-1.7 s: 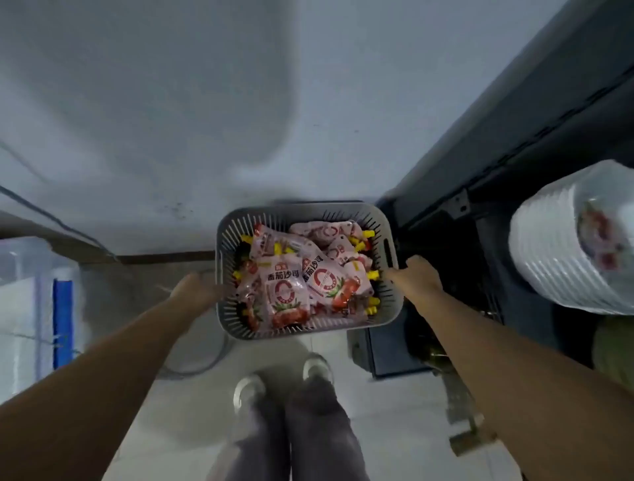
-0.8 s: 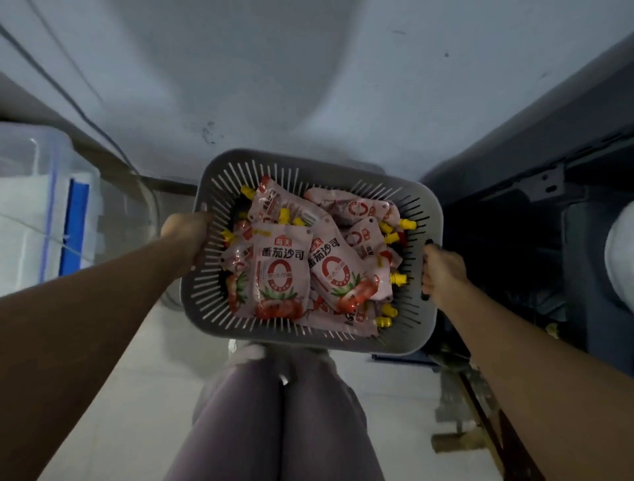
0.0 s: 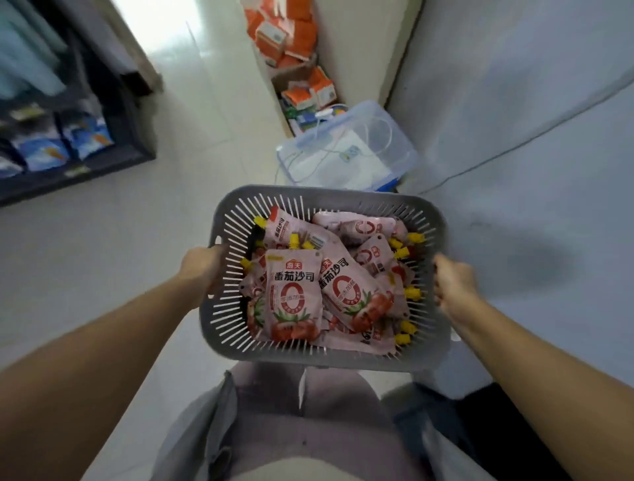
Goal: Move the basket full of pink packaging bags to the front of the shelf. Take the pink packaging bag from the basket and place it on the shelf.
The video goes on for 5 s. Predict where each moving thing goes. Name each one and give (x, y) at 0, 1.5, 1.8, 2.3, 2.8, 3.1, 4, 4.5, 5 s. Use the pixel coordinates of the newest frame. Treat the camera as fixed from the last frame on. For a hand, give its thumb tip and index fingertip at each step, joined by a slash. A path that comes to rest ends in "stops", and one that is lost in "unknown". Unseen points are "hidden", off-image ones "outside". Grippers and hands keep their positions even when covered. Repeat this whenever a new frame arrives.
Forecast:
gray plastic basket: (325, 278) outside outside outside outside outside outside outside outside
pink ketchup pouch: (293, 295) outside outside outside outside outside outside outside outside
pink ketchup pouch: (348, 288) outside outside outside outside outside outside outside outside
pink ketchup pouch: (295, 231) outside outside outside outside outside outside outside outside
left hand: (228, 243)/(223, 262) outside outside outside outside outside outside outside outside
right hand: (433, 258)/(434, 269) outside outside outside outside outside outside outside outside

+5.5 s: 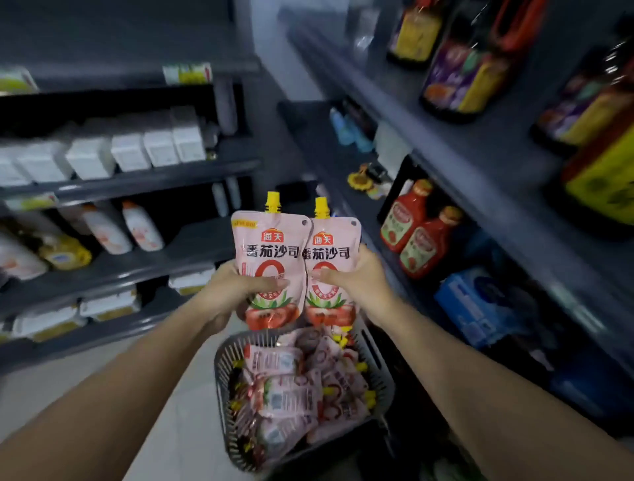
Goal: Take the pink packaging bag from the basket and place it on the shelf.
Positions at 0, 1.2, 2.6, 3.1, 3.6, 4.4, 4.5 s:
pink ketchup pouch: (270, 269) hidden outside outside hidden hidden hidden
pink ketchup pouch: (331, 270) hidden hidden hidden hidden hidden outside

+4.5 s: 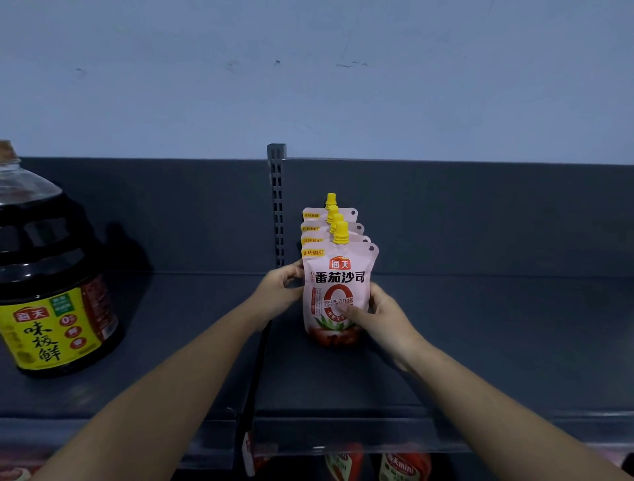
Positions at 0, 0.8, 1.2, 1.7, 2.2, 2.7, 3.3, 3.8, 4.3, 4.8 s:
left hand: (312, 290)/(316, 278) (306, 324)/(308, 308) (212, 360)/(218, 354) outside unknown
right hand: (335, 305)/(341, 285) (332, 316)/(350, 299) (302, 345)/(311, 324) outside outside outside outside outside outside outside

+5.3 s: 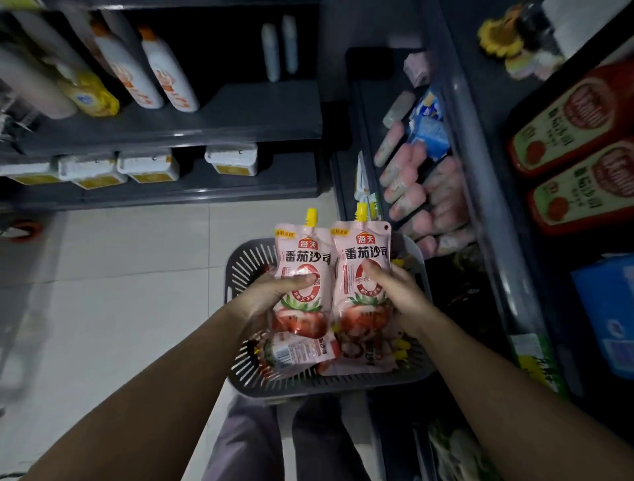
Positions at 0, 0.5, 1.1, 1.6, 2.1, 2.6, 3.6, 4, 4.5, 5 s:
pink ketchup pouch: (302, 281) (331, 103) hidden hidden hidden hidden hidden hidden hidden hidden
pink ketchup pouch: (362, 279) (494, 148) hidden hidden hidden hidden hidden hidden hidden hidden
left hand: (314, 285)/(319, 279) (344, 123)/(357, 104) unknown
right hand: (362, 263)/(354, 258) (479, 116)/(482, 101) unknown

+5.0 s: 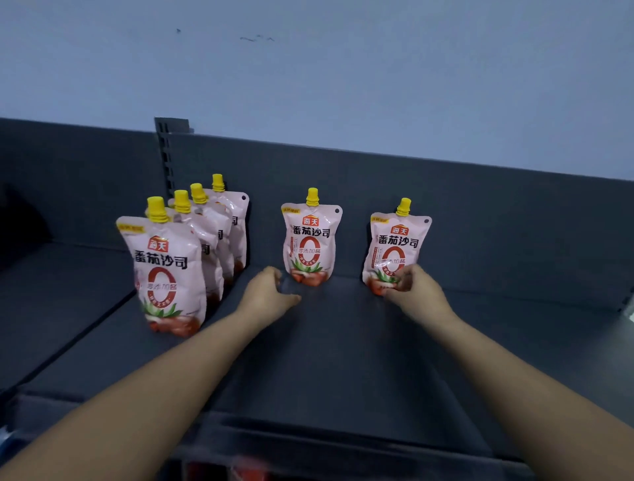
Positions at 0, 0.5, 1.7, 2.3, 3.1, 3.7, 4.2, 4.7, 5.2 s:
left hand: (300, 295)/(281, 277) outside unknown
right hand: (380, 289)/(395, 277) (168, 358)/(161, 324) outside outside outside outside outside outside outside

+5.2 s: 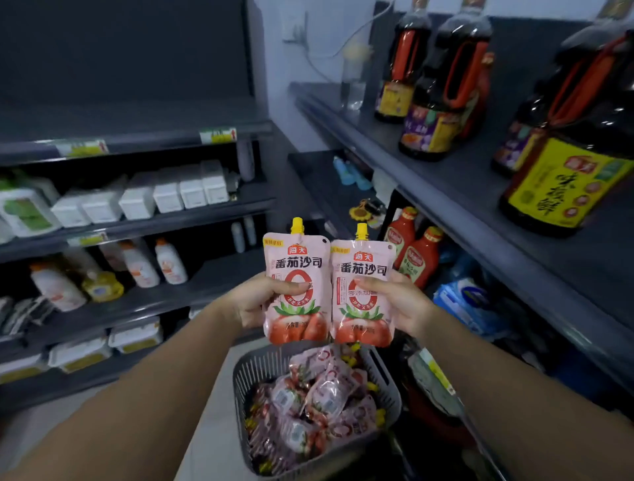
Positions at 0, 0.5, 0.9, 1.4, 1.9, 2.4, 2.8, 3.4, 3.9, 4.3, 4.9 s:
pink ketchup pouch: (297, 289) (394, 324) outside hidden hidden hidden hidden hidden hidden hidden hidden
pink ketchup pouch: (362, 293) (519, 380) hidden hidden hidden hidden hidden hidden hidden hidden hidden
left hand: (307, 293)/(315, 284) (407, 341)/(425, 318) outside unknown
right hand: (354, 285)/(352, 274) (504, 351)/(500, 331) unknown

